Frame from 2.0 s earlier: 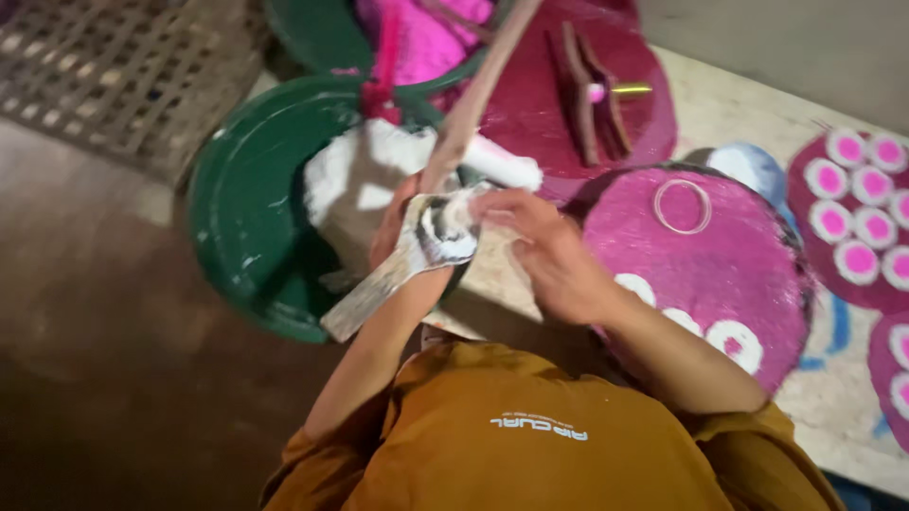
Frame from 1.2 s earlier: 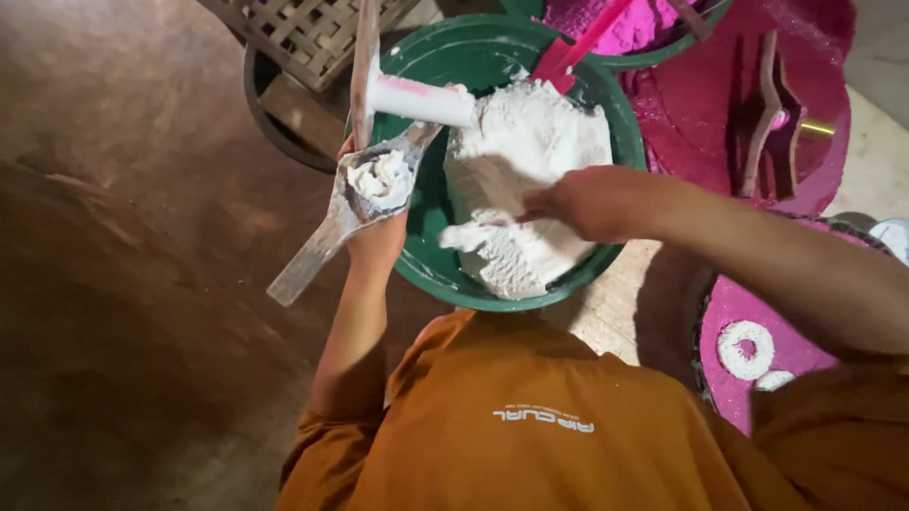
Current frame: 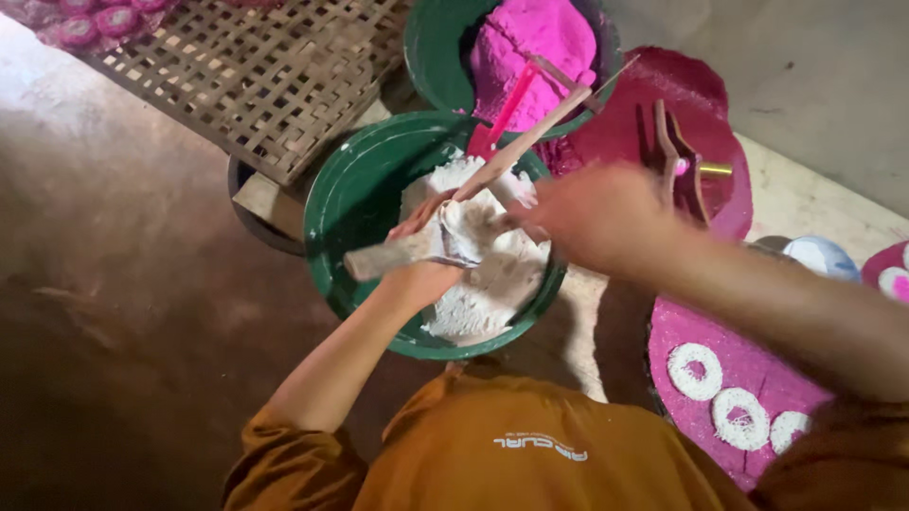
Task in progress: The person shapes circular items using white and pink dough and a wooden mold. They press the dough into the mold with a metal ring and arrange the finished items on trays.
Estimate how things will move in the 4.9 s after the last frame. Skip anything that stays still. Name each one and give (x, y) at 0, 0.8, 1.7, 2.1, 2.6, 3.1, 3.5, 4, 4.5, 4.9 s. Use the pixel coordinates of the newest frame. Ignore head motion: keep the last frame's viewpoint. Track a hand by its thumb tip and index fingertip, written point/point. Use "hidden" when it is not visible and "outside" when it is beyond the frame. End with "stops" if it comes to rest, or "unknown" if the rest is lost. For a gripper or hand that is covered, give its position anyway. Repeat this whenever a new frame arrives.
wooden press mold with brass nozzle: (454, 236) (400, 236) (405, 221) (437, 239) (385, 207) (378, 178) (498, 219) (649, 368) (818, 359) outside
wooden press plunger with white piston: (490, 170) (431, 169) (435, 143) (470, 173) (404, 122) (388, 104) (632, 127) (825, 463) outside outside
wooden spatula stick with white dough: (504, 221) (489, 246) (463, 217) (459, 236) (450, 240) (447, 238) (463, 304) stops
round tray with pink mesh liner: (753, 372) (753, 372) (753, 372) (753, 372) (753, 372) (753, 372) (753, 372) (753, 372) (753, 372) (751, 349)
left hand: (471, 256)/(459, 205) (435, 252)/(415, 198) (442, 230)/(419, 175) (454, 246)/(426, 187) (419, 199)/(395, 162) (413, 167)/(373, 132) (508, 260)/(530, 251) (656, 417)/(692, 385) (784, 380)/(808, 353) (672, 269)/(679, 245)
right hand: (554, 235)/(535, 227) (575, 273)/(551, 250) (543, 243)/(526, 214) (496, 260)/(496, 251) (486, 267)/(469, 235) (491, 273)/(474, 247) (651, 235)/(638, 154) (825, 475)/(857, 440) outside/(820, 425) (879, 509)/(891, 460)

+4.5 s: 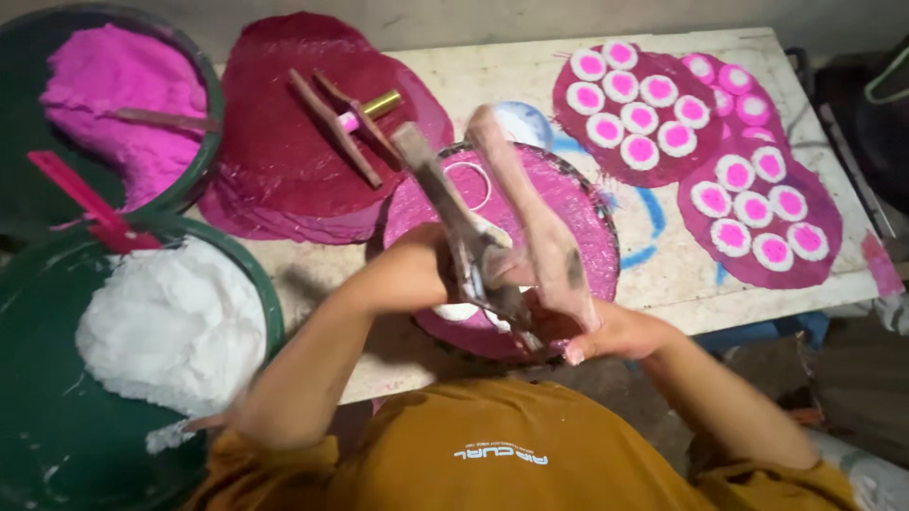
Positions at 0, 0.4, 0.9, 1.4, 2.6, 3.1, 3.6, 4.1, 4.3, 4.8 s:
wooden press mold with brass nozzle: (476, 255) (601, 224) (593, 208) (580, 225) (496, 265) (469, 256) (585, 214) (626, 208) (612, 213) (485, 245)
wooden press plunger with white piston: (551, 255) (669, 251) (658, 237) (635, 247) (522, 240) (499, 238) (641, 206) (683, 209) (669, 215) (515, 214)
thin pale shaping ring: (466, 186) (466, 186) (457, 224) (480, 269) (466, 267) (466, 267) (472, 258) (462, 212) (454, 210) (446, 221)
round tray with pink mesh liner: (500, 253) (499, 247) (525, 243) stops
left hand: (471, 287)/(484, 247) (403, 226)/(397, 201) (455, 266)/(458, 249) (486, 300)/(480, 267) (400, 187)/(415, 190) (372, 182)/(402, 180) (485, 263)/(473, 205) (473, 256)/(455, 182) (461, 242)/(446, 172) (373, 154)/(427, 135)
right hand: (564, 357)/(513, 303) (593, 328)/(592, 278) (606, 312)/(589, 269) (611, 316)/(582, 283) (550, 256)/(566, 294) (532, 260)/(548, 297) (670, 238)/(627, 246) (715, 251)/(628, 260) (701, 250)/(621, 261) (555, 222)/(557, 272)

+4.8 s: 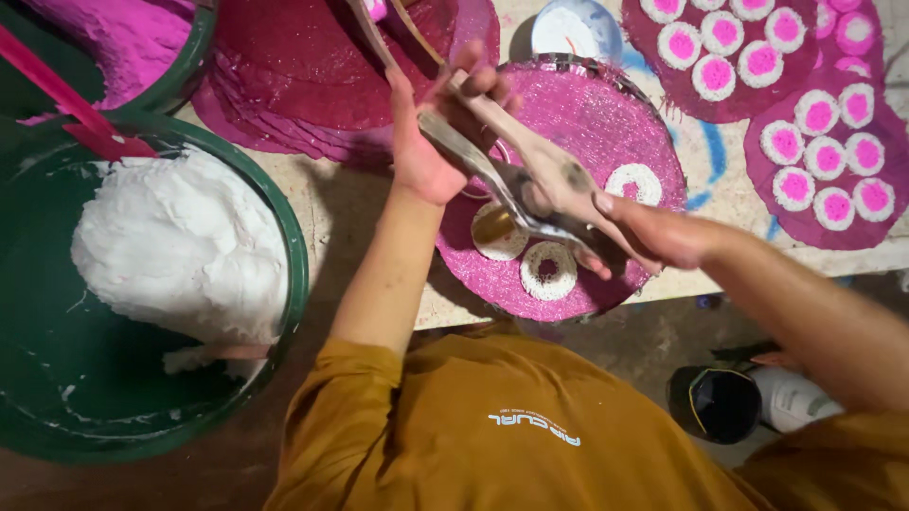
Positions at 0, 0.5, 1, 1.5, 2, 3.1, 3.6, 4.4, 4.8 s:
wooden press mold with brass nozzle: (523, 210) (481, 176) (462, 154) (583, 140) (742, 230) outside outside outside outside
wooden press plunger with white piston: (564, 177) (501, 141) (486, 129) (625, 129) (785, 247) outside outside outside outside
wooden spatula stick with white dough: (217, 355) (217, 355) (217, 355) (217, 355) (217, 355) (217, 355) (217, 355) (206, 354) (201, 313)
thin pale shaping ring: (480, 168) (480, 168) (480, 168) (475, 174) (510, 172) (553, 227) stops
left hand: (397, 84)/(469, 63) (334, 73)/(378, 91) (322, 44)/(363, 69) (470, 154)/(462, 102) (507, 215)/(516, 122) (488, 498)/(514, 470) outside/(210, 481) outside outside
right hand: (607, 189)/(594, 242) (532, 151)/(562, 197) (514, 146)/(529, 161) (669, 152)/(652, 201) (803, 298)/(712, 272) outside/(608, 468) outside (210, 380)/(215, 368) (142, 344)/(173, 338)

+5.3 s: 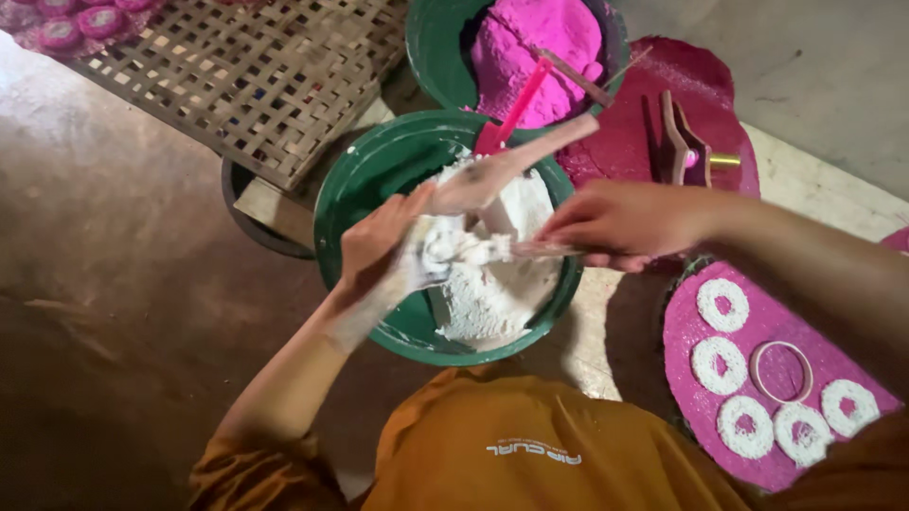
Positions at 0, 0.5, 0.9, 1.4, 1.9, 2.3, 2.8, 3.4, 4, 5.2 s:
wooden press mold with brass nozzle: (430, 253) (397, 228) (420, 250) (407, 228) (389, 213) (401, 189) (436, 225) (310, 196) (548, 285) (837, 409)
wooden press plunger with white piston: (476, 185) (461, 155) (484, 186) (452, 147) (411, 119) (397, 90) (476, 148) (336, 110) (836, 254) outside
wooden spatula stick with white dough: (514, 250) (496, 231) (498, 246) (456, 219) (456, 194) (486, 191) (502, 219) (473, 277) hidden (516, 295)
left hand: (447, 249)/(429, 182) (430, 248)/(425, 219) (446, 262)/(437, 222) (430, 228)/(411, 186) (418, 200)/(384, 165) (423, 194)/(400, 153) (443, 216)/(416, 154) (361, 213)/(355, 194) (576, 310)/(585, 256) outside
right hand: (544, 248)/(527, 261) (579, 256)/(550, 233) (592, 255)/(554, 239) (520, 239)/(496, 211) (517, 247)/(499, 205) (524, 255)/(513, 224) (534, 235)/(521, 227) (544, 296)/(507, 273) (824, 297)/(900, 221) outside/(868, 481)

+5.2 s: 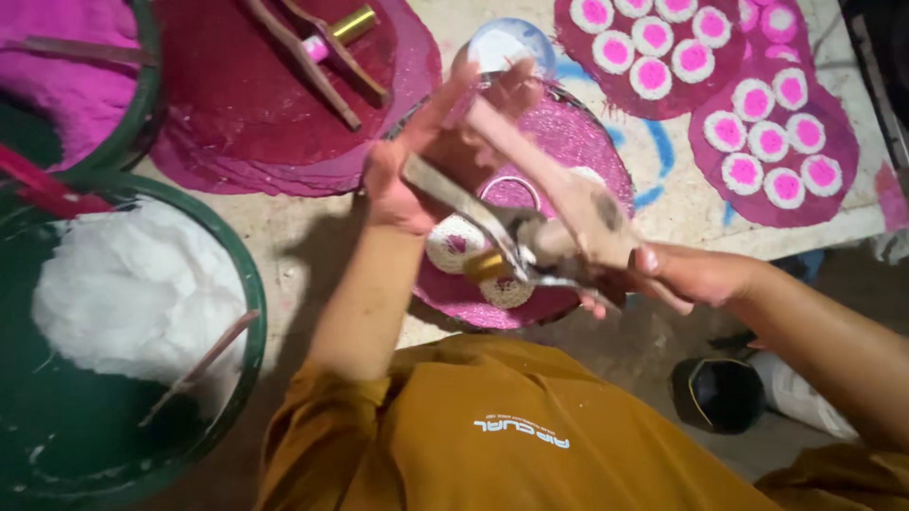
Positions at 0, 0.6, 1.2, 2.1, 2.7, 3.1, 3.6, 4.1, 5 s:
wooden press mold with brass nozzle: (514, 248) (522, 186) (521, 169) (656, 187) (706, 219) (661, 207) (628, 203) (641, 219) (630, 205)
wooden press plunger with white piston: (596, 216) (558, 159) (557, 148) (724, 189) (771, 243) (717, 228) (688, 227) (696, 246) (688, 229)
thin pale shaping ring: (510, 203) (510, 203) (510, 203) (504, 200) (472, 115) (437, 169) (436, 208) (434, 215) (443, 219)
left hand: (389, 161)/(477, 74) (404, 93)/(431, 90) (417, 74)/(443, 77) (512, 226)/(506, 144) (456, 133)/(431, 67) (397, 217)/(377, 183) (421, 249)/(406, 204) (414, 241)/(404, 225) (438, 253)/(426, 237)
right hand: (655, 251)/(572, 278) (601, 184)/(599, 239) (589, 174)/(595, 213) (752, 232)/(672, 244) (785, 291)/(679, 267) (736, 274)/(632, 253) (703, 274)/(602, 252) (708, 293)/(615, 264) (697, 279)/(607, 250)

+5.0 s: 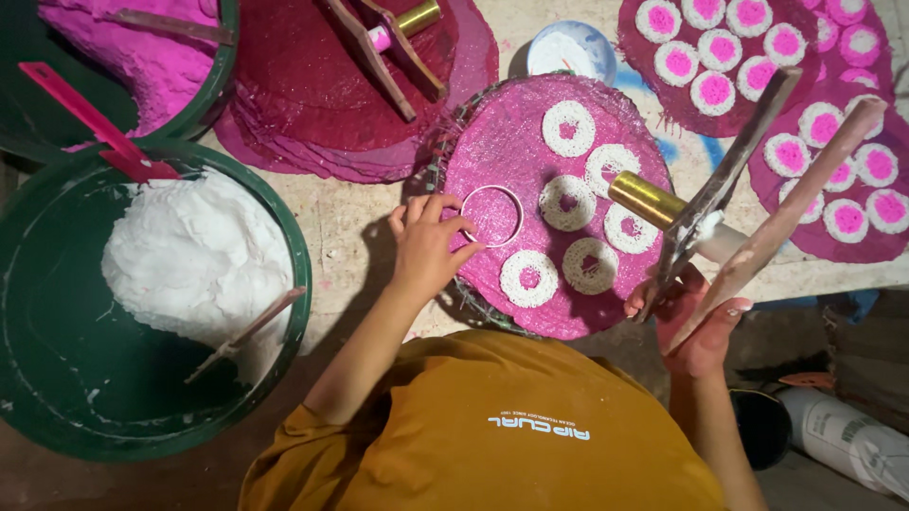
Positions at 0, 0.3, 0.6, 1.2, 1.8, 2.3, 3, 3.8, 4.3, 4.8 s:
wooden press mold with brass nozzle: (690, 223) (692, 224) (691, 224) (659, 208) (684, 220) (705, 239) (519, 215) (510, 195) (569, 206) (706, 241)
wooden press plunger with white piston: (753, 255) (754, 256) (749, 260) (718, 232) (742, 261) (759, 276) (553, 183) (538, 170) (604, 188) (751, 250)
thin pale shaping ring: (491, 216) (491, 218) (487, 217) (487, 217) (495, 215) (508, 211) (507, 213) (507, 213) (507, 213) (522, 216)
left hand: (483, 249)/(473, 233) (474, 232)/(470, 230) (470, 224)/(472, 215) (221, 226)/(182, 212) (478, 210)/(472, 187) (490, 196)/(486, 184) (409, 113)/(439, 128) (412, 101)/(433, 115) (482, 142)/(506, 149) (511, 252)/(524, 171)
right hand: (756, 310)/(658, 267) (757, 309)/(661, 271) (752, 308)/(660, 269) (712, 288)/(635, 249) (747, 309)/(658, 259) (757, 327)/(678, 280) (587, 201)/(601, 247) (561, 194)/(572, 193) (642, 208)/(644, 225) (769, 294)/(679, 290)

